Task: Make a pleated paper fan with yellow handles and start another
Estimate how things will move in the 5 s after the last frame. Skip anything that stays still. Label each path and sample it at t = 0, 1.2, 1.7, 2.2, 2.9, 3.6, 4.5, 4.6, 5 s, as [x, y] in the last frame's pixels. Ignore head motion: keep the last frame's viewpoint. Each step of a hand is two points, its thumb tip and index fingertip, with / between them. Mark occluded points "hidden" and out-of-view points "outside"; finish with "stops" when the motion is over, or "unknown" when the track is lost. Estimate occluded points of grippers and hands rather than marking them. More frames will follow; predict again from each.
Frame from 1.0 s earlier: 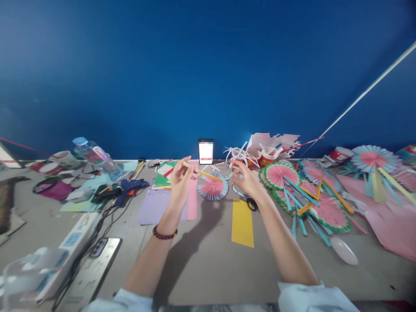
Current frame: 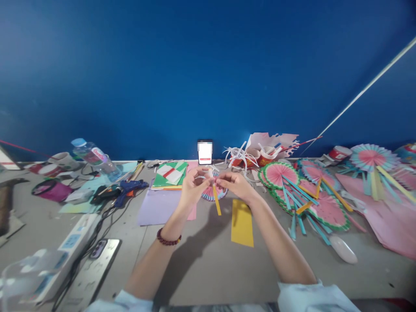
narrow folded yellow paper handle: [216, 198] [215, 175] [215, 178] [217, 174] [203, 169] stops
white tape backing strip: hidden [218, 166] [217, 171] [227, 160] [240, 154] hidden hidden hidden hidden
left hand: [215, 179]/[208, 171] [215, 180]/[215, 180] [214, 182]/[218, 181] [213, 181]/[215, 180] [201, 174]/[202, 174] stops
right hand: [216, 181]/[215, 183] [222, 177]/[215, 176] [222, 180]/[215, 180] [232, 169]/[230, 169] [244, 154]/[240, 155] [246, 161]/[240, 155] [236, 186]/[235, 185] [236, 185]/[235, 184] [241, 152]/[238, 153]

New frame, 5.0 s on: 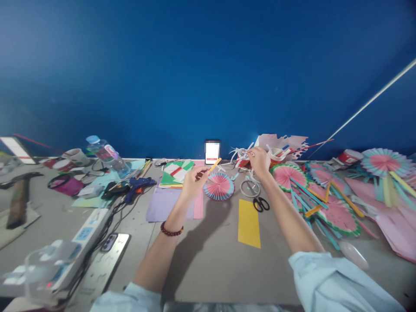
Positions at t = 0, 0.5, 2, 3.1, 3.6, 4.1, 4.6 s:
pink and blue pleated paper fan: [218, 185] [218, 185] [222, 194] [221, 188] [221, 187] [221, 171] [222, 167]
right hand: [249, 153]/[246, 154] [248, 152]/[244, 153] [225, 198]/[229, 191] [226, 195]/[229, 193] [224, 192]/[226, 192] [221, 178]/[222, 174] [220, 180]/[224, 174]

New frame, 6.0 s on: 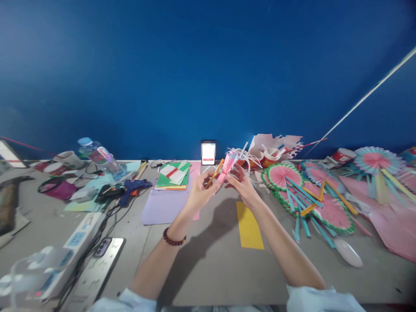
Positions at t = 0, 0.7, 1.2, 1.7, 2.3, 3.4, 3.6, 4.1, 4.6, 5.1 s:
pink and blue pleated paper fan: [227, 167] [232, 171] [235, 169] [236, 168] [237, 167] [237, 166] [237, 166] [236, 166] [238, 165] [241, 164]
narrow folded yellow paper handle: [218, 170] [216, 173] [216, 167] [222, 171] [222, 175] [228, 175] stops
left hand: [224, 182]/[220, 178] [225, 182]/[224, 178] [216, 175]/[221, 175] [211, 181]/[219, 171] [214, 184]/[223, 176] [213, 188]/[226, 181] [212, 188]/[225, 181] [218, 190]/[228, 183] [218, 189]/[227, 183] [221, 191]/[232, 182]
right hand: [226, 177]/[230, 164] [232, 175]/[224, 175] [232, 174]/[229, 173] [232, 173]/[232, 168] [234, 172]/[233, 168] [235, 172]/[233, 168] [235, 172]/[233, 169] [234, 172]/[233, 169] [234, 172]/[235, 170] [236, 173]/[237, 170]

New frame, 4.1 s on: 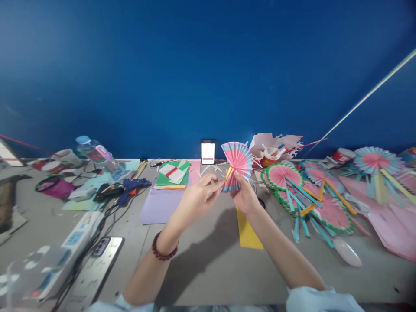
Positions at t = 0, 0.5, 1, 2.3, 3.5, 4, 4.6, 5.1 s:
pink and blue pleated paper fan: [237, 166] [238, 165] [241, 163] [234, 167] [231, 185] [232, 187] stops
left hand: [218, 189]/[228, 183] [218, 189]/[227, 182] [221, 191]/[232, 182] [227, 193]/[236, 178] [217, 185]/[221, 182] [218, 188]/[223, 187] [216, 189]/[217, 193] [217, 189]/[218, 190]
right hand: [234, 172]/[233, 169] [234, 172]/[235, 169] [236, 173]/[237, 170] [231, 176]/[231, 175] [226, 183]/[223, 181] [228, 184]/[226, 186] [225, 186]/[224, 187] [227, 183]/[226, 187]

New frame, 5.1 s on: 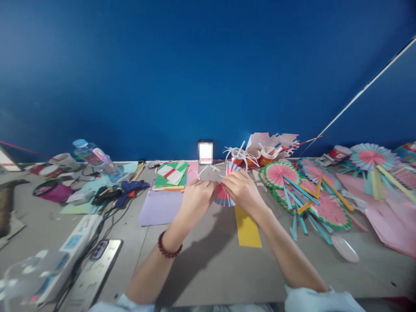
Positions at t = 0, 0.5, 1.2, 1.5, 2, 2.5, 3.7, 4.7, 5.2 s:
pink and blue pleated paper fan: [227, 188] [225, 188] [222, 188] [221, 186] [223, 186] [222, 184] [215, 172] [200, 169] [207, 167]
narrow folded yellow paper handle: hidden hidden hidden hidden hidden hidden [213, 205] [229, 196] [235, 188]
left hand: [214, 188]/[215, 189] [206, 185]/[208, 191] [205, 186]/[209, 191] [208, 183]/[211, 189] [207, 183]/[210, 189] [208, 183]/[213, 188] [216, 183]/[220, 177] [205, 172]/[207, 174] [207, 179]/[206, 177]
right hand: [223, 183]/[222, 186] [223, 183]/[220, 184] [220, 183]/[218, 186] [219, 185]/[215, 184] [220, 184]/[215, 183] [221, 183]/[214, 181] [226, 180]/[216, 176] [219, 187]/[219, 186] [225, 176]/[224, 178]

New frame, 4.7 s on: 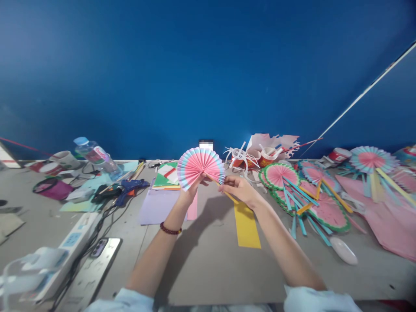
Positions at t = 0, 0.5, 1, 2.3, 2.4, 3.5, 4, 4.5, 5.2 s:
pink and blue pleated paper fan: [201, 169] [207, 167] [209, 178] stops
narrow folded yellow paper handle: [229, 196] [235, 188] [222, 186] [226, 191] stops
yellow paper sheet: [247, 225] [247, 225] [247, 225] [251, 223] [248, 216] [215, 182] [216, 184] [222, 222] [217, 191]
left hand: [206, 172]/[207, 174] [207, 179]/[207, 177] [236, 213]/[232, 203] [239, 221]/[245, 211] [238, 218]/[245, 202] [204, 175]/[202, 175] [190, 172]/[198, 180] [226, 199]/[230, 210] [224, 183]/[220, 188]
right hand: [219, 187]/[219, 186] [225, 176]/[224, 178] [221, 181]/[225, 188] [234, 177]/[233, 177] [235, 176]/[233, 176] [225, 184]/[226, 182] [232, 181]/[230, 177] [228, 194]/[221, 197] [227, 182]/[224, 182]

